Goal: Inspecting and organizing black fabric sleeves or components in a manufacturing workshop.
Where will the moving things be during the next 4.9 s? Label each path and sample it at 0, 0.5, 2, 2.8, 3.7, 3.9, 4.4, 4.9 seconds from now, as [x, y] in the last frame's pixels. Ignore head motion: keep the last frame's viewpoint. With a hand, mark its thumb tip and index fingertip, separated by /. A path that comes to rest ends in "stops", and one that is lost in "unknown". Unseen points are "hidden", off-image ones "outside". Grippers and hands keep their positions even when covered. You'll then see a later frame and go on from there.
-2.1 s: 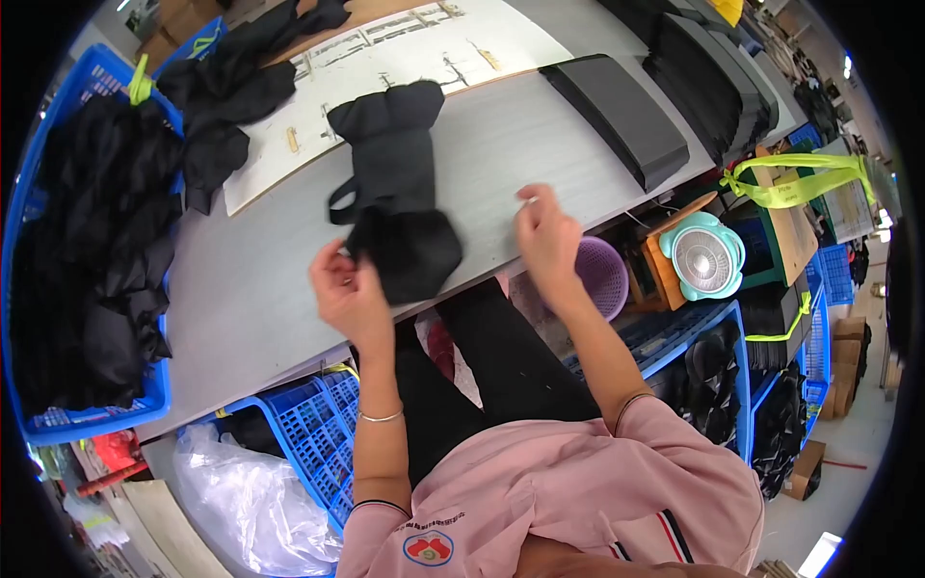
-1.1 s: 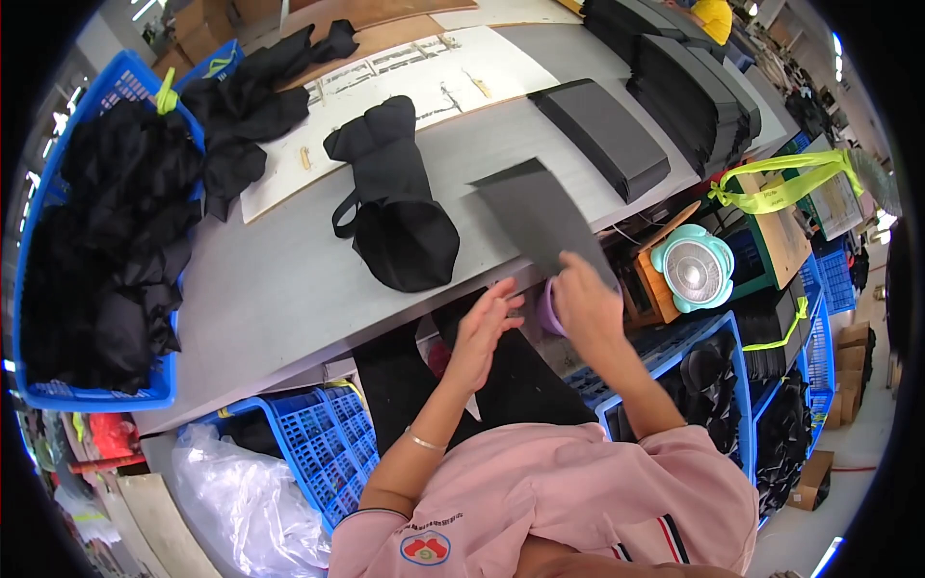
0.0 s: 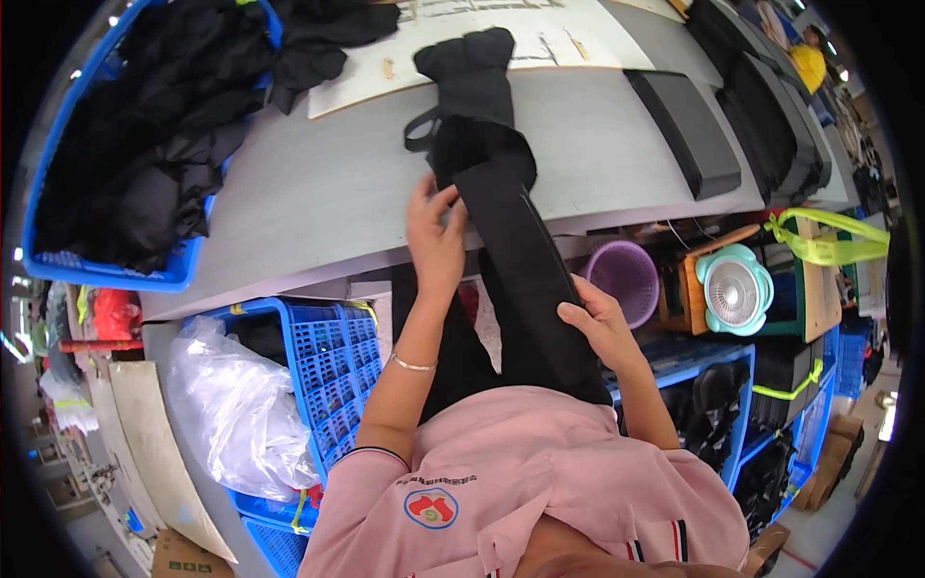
black fabric sleeve with loop: [474, 108] [507, 134] [576, 162] [572, 172] [577, 169] [547, 177] [552, 145] [541, 168]
flat black stiffener panel: [532, 277] [525, 282] [562, 273] hidden hidden hidden hidden hidden
left hand: [456, 202]/[451, 181] [535, 226]/[557, 205] [535, 236]/[543, 202] [544, 266]/[561, 219] [512, 264]/[513, 224] [477, 254]/[480, 225] [516, 260]/[527, 258] [507, 267]/[478, 241]
right hand: [562, 310]/[551, 280] [556, 257]/[558, 226] [596, 199]/[577, 189] [598, 203]/[574, 187] [591, 212]/[577, 186] [546, 230]/[537, 215] [520, 241]/[517, 206] [499, 248]/[509, 228]

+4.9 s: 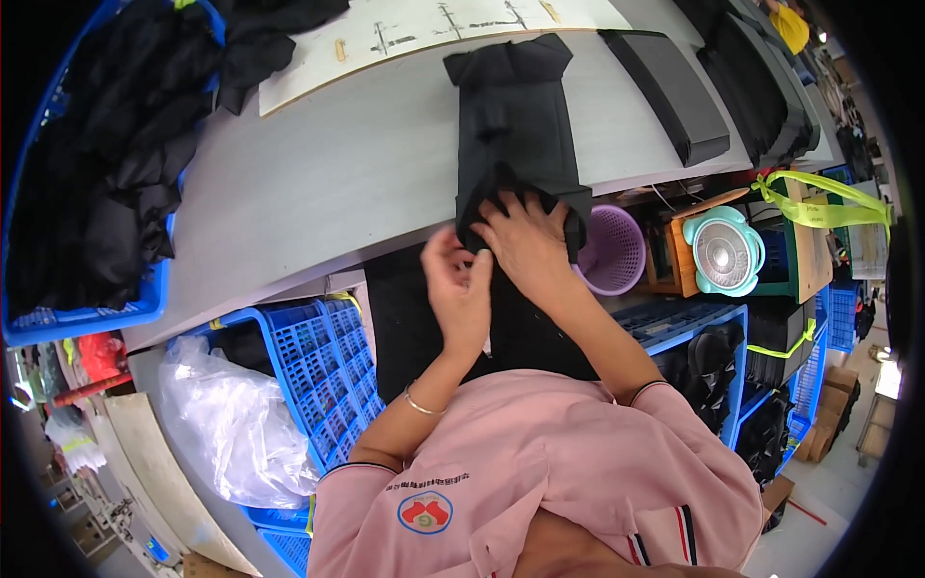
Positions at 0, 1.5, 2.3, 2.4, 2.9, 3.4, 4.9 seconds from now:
black fabric sleeve with loop: [516, 142] [500, 288] [499, 281] [488, 279] [497, 254] [499, 249] [723, 431]
left hand: [488, 251]/[455, 226] [440, 266]/[462, 248] [464, 261]/[444, 239] [441, 254]/[440, 233] [449, 244]/[454, 224] [479, 265]/[478, 252] unknown
right hand: [478, 231]/[486, 208] [547, 276]/[540, 275] [527, 269]/[541, 256] [522, 269]/[531, 252] [532, 240]/[548, 211] [527, 261]/[518, 254] [698, 435]/[697, 437]

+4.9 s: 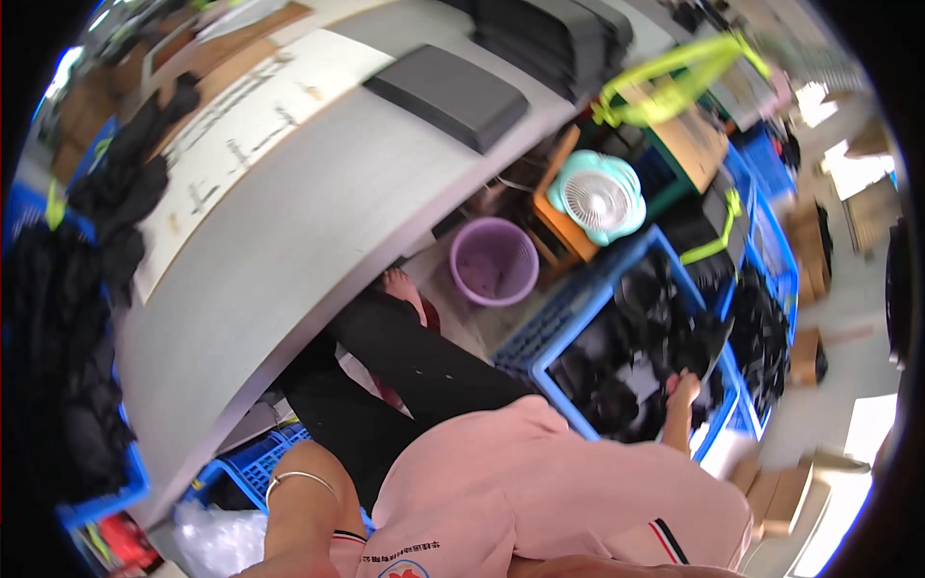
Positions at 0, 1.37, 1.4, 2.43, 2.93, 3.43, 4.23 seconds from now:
second black fabric sleeve with loop: [120, 253] [120, 253] [116, 253] [329, 239] [344, 255] [393, 273] [399, 257]
right hand: [682, 366]/[682, 368] [355, 236]/[344, 228] [355, 235]/[345, 227] [367, 283]/[359, 246] [381, 322]/[368, 310] [341, 216]/[334, 192] [339, 240]/[335, 204]

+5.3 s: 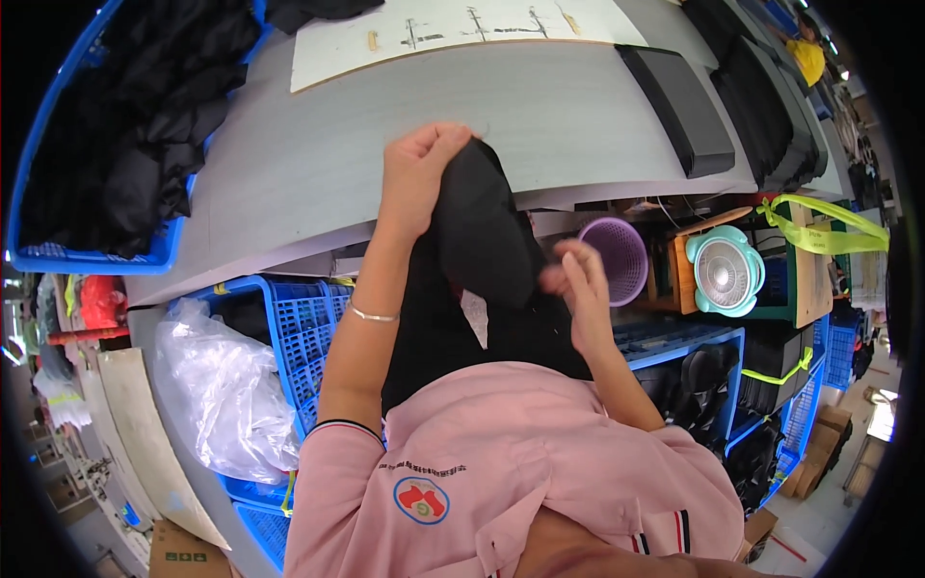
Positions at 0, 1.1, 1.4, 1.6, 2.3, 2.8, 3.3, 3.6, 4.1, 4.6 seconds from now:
second black fabric sleeve with loop: [480, 224] [514, 345] [434, 324] [445, 326] [462, 248] [479, 265] [483, 271] [469, 264] [457, 129] [470, 114]
left hand: [462, 131]/[475, 142] [575, 283]/[565, 249] [481, 289]/[481, 254] [459, 269]/[468, 231] [476, 229]/[498, 191] [476, 252]/[497, 220] [491, 289]/[494, 252] [477, 281]/[487, 252] [382, 189]/[401, 170] [395, 106]/[398, 99]
right hand: [560, 259]/[555, 242] [436, 318]/[434, 330] [528, 250]/[515, 257] [514, 277]/[507, 264] [554, 226]/[575, 178] [550, 197]/[561, 186] [547, 223]/[550, 188] [536, 229]/[524, 205] [577, 133]/[580, 115] [516, 170]/[503, 159]

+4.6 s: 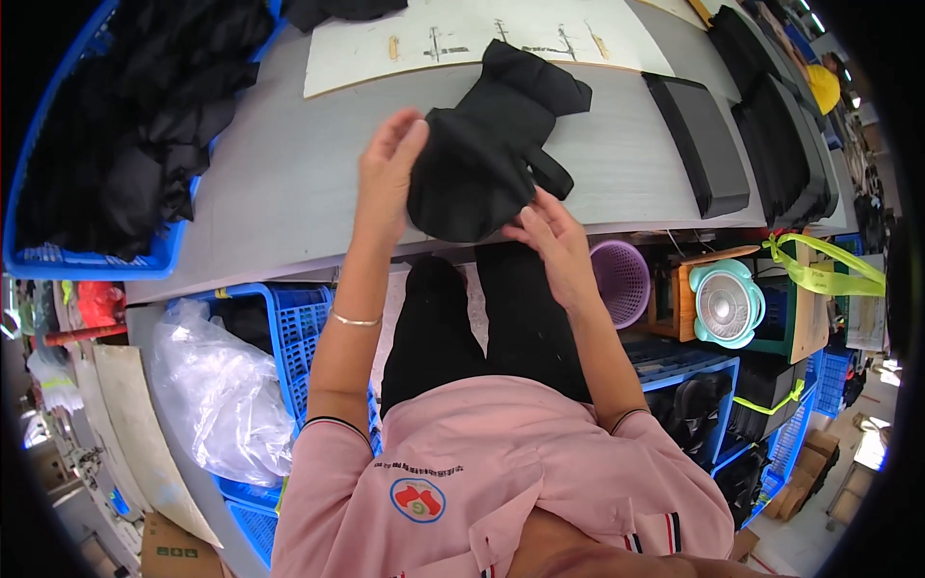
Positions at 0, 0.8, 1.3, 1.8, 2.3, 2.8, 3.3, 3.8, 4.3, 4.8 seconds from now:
second black fabric sleeve with loop: [494, 142] [513, 161] [514, 139] [507, 136] [507, 136] [507, 136] [507, 136] [508, 132] [566, 171] [598, 184]
second flat black stiffener panel: [707, 139] [707, 139] [707, 139] [707, 139] [711, 144] [617, 298] [588, 278] [552, 292] [569, 294] [587, 297]
left hand: [417, 128]/[420, 118] [483, 185]/[488, 160] [458, 159]/[458, 133] [465, 188]/[439, 140] [531, 266]/[544, 249] [613, 292]/[634, 295] [602, 283]/[620, 294] [481, 228]/[491, 196] [571, 297]/[591, 289] [570, 292]/[568, 230]
right hand: [537, 205]/[523, 190] [585, 191]/[559, 185] [577, 177]/[599, 158] [668, 163]/[696, 141] [698, 184]/[705, 187] [610, 351]/[608, 348] [612, 337]/[631, 318] [579, 328]/[582, 292] [556, 241]/[561, 212] [626, 216]/[596, 198]

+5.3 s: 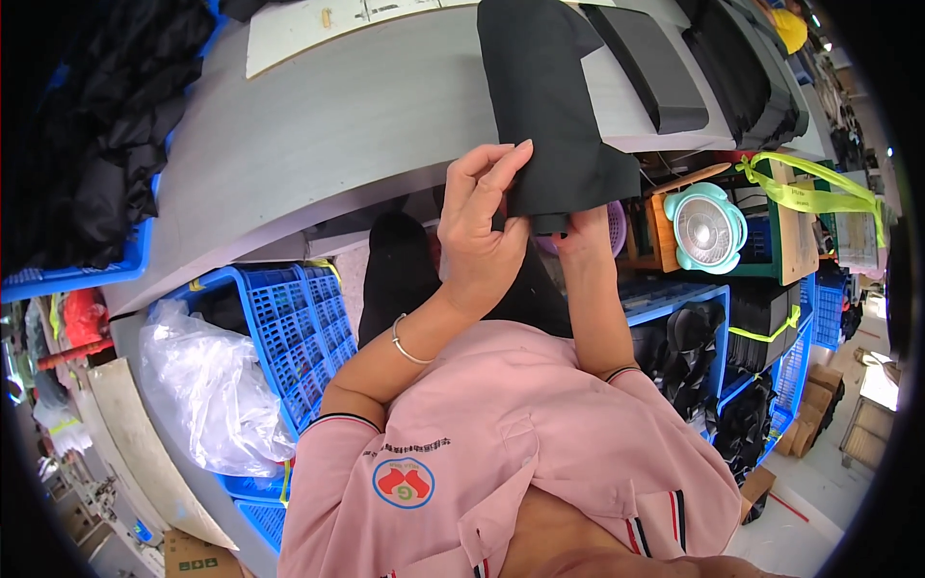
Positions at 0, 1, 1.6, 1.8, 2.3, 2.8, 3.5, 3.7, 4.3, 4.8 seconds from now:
second black fabric sleeve with loop: [549, 110] [554, 104] [534, 103] [536, 90] [491, 111] [477, 113] [477, 182] [500, 205] [565, 256] hidden
left hand: [512, 195]/[527, 149] [499, 207]/[508, 159] [478, 194]/[489, 184] [488, 192]/[496, 191] [447, 181]/[439, 155] [543, 177]/[559, 164] [432, 172]/[444, 163] [441, 185]/[457, 176] [539, 240]/[545, 214] [651, 447]/[709, 435]
right hand: [575, 151]/[546, 135] [563, 146]/[541, 131] [494, 178]/[491, 156] [490, 179]/[488, 155] [474, 189]/[467, 166] [458, 195]/[455, 174] [488, 297]/[480, 283] [569, 220]/[574, 202] [612, 262]/[604, 250] [652, 352]/[672, 349]

